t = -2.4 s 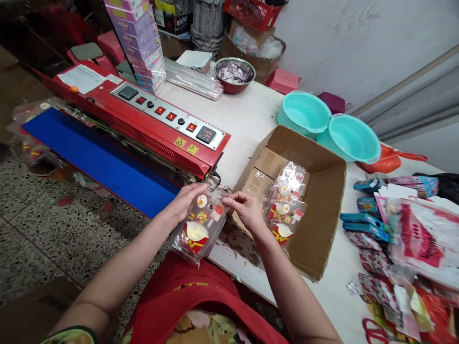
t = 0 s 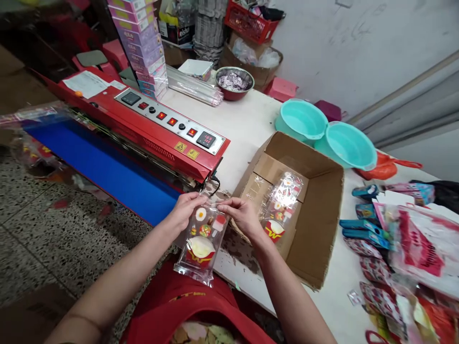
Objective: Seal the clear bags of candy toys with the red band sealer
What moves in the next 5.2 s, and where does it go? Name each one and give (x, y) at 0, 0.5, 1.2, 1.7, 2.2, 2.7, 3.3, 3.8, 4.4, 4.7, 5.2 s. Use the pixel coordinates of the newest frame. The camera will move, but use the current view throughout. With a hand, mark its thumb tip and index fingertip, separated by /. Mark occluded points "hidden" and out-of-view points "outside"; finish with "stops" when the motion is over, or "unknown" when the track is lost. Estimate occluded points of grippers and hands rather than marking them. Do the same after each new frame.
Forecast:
clear bag of candy toys: (203, 239) (185, 226) (133, 186) (133, 186) (133, 186) hidden hidden hidden hidden hidden hidden
clear bag of candy toys: (276, 218) (276, 218) (283, 212) (238, 225) (204, 243) (199, 243) (179, 222) (135, 189) (135, 189) (135, 189) hidden
clear bag of candy toys: hidden hidden hidden (282, 200) (282, 200) (282, 200) (282, 200) (285, 195) (251, 213) (224, 236) (202, 239)
left hand: (210, 198)/(208, 199) (196, 193)/(191, 192) (185, 192)/(173, 181) (241, 226)/(238, 205) (213, 204)/(212, 205) (206, 200)/(203, 203) (187, 191)/(180, 188) (167, 184)/(151, 173) (255, 215)/(249, 198) (225, 234)/(226, 217) (210, 232)/(212, 222)
right hand: (218, 206)/(219, 206) (206, 192)/(213, 190) (268, 219)/(303, 215) (249, 213)/(275, 186) (220, 207)/(223, 209) (214, 209)/(219, 208) (204, 185)/(213, 187) (270, 204)/(301, 207) (250, 223)/(291, 204) (252, 206)/(250, 200) (240, 205)/(234, 205)

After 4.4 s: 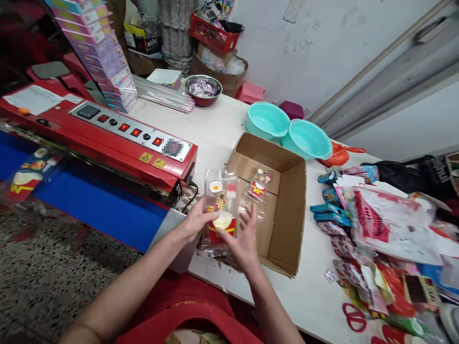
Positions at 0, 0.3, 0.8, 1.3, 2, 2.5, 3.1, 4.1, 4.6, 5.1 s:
clear bag of candy toys: (219, 214) (195, 241) (173, 248) (171, 251) (171, 250) (169, 254) (169, 253) (170, 247) (149, 234) (99, 198)
left hand: (222, 215)/(219, 200) (195, 239)/(199, 222) (181, 240)/(185, 229) (178, 241)/(184, 232) (178, 240)/(188, 227) (183, 237)/(177, 227) (183, 235)/(174, 229) (177, 200)/(173, 202) (150, 201)/(143, 198) unknown
right hand: (220, 224)/(256, 199) (219, 208)/(219, 202) (208, 208)/(204, 209) (196, 227)/(193, 212) (193, 216)/(193, 215) (193, 232)/(190, 231) (191, 230)/(189, 233) (186, 211)/(193, 212) (185, 188)/(193, 188) (249, 187)/(271, 185)

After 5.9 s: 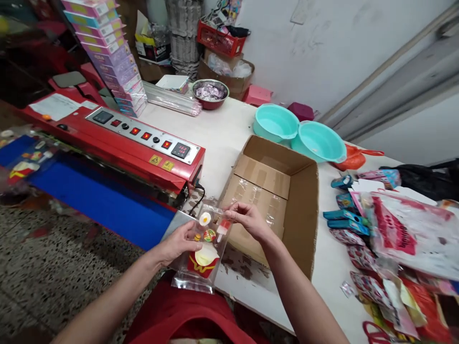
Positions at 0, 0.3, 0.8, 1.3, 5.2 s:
clear bag of candy toys: (204, 248) (186, 251) (171, 244) (133, 212) hidden
left hand: (205, 247)/(208, 225) (188, 209)/(187, 209) (175, 201)/(172, 203) (122, 191)/(114, 190) outside
right hand: (227, 212)/(230, 213) (200, 213)/(203, 212) (187, 202)/(196, 201) (178, 215)/(190, 208) outside

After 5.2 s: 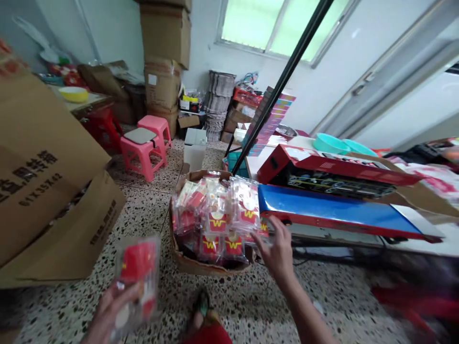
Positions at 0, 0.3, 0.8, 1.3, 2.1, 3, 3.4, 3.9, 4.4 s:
clear bag of candy toys: (138, 282) (181, 196) (196, 182) hidden hidden hidden hidden hidden hidden
clear bag of candy toys: (245, 207) (234, 200) (215, 182) hidden hidden hidden hidden hidden hidden
left hand: (142, 281)/(138, 273) (188, 200)/(172, 194) (204, 186)/(188, 181) (206, 180)/(193, 177) (210, 178)/(206, 175) (211, 192)/(205, 186) unknown
right hand: (249, 234)/(260, 219) (229, 202)/(239, 190) (211, 187)/(225, 180) unknown

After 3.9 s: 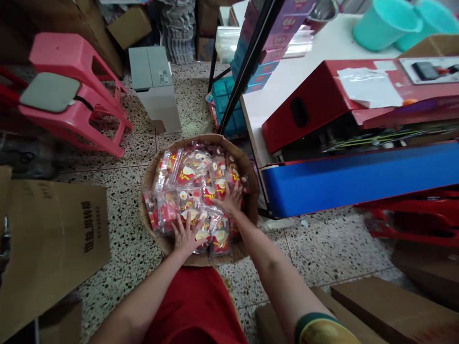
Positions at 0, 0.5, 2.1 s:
left hand: (205, 239)/(201, 218) (203, 252)/(199, 231) (185, 267)/(182, 267)
right hand: (212, 197)/(226, 181) (225, 234)/(236, 213) (226, 271)/(225, 270)

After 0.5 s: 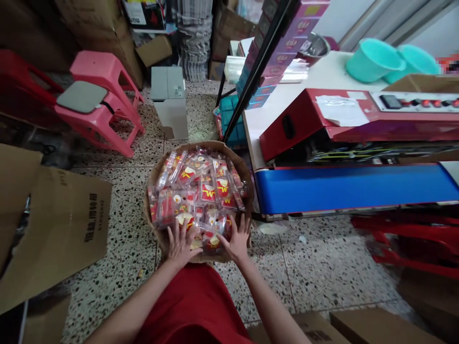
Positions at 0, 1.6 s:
rounded cardboard box full of candy bags: (199, 203) (197, 213)
left hand: (197, 246)/(195, 227) (178, 261)/(176, 262)
right hand: (219, 230)/(231, 212) (218, 269)/(217, 270)

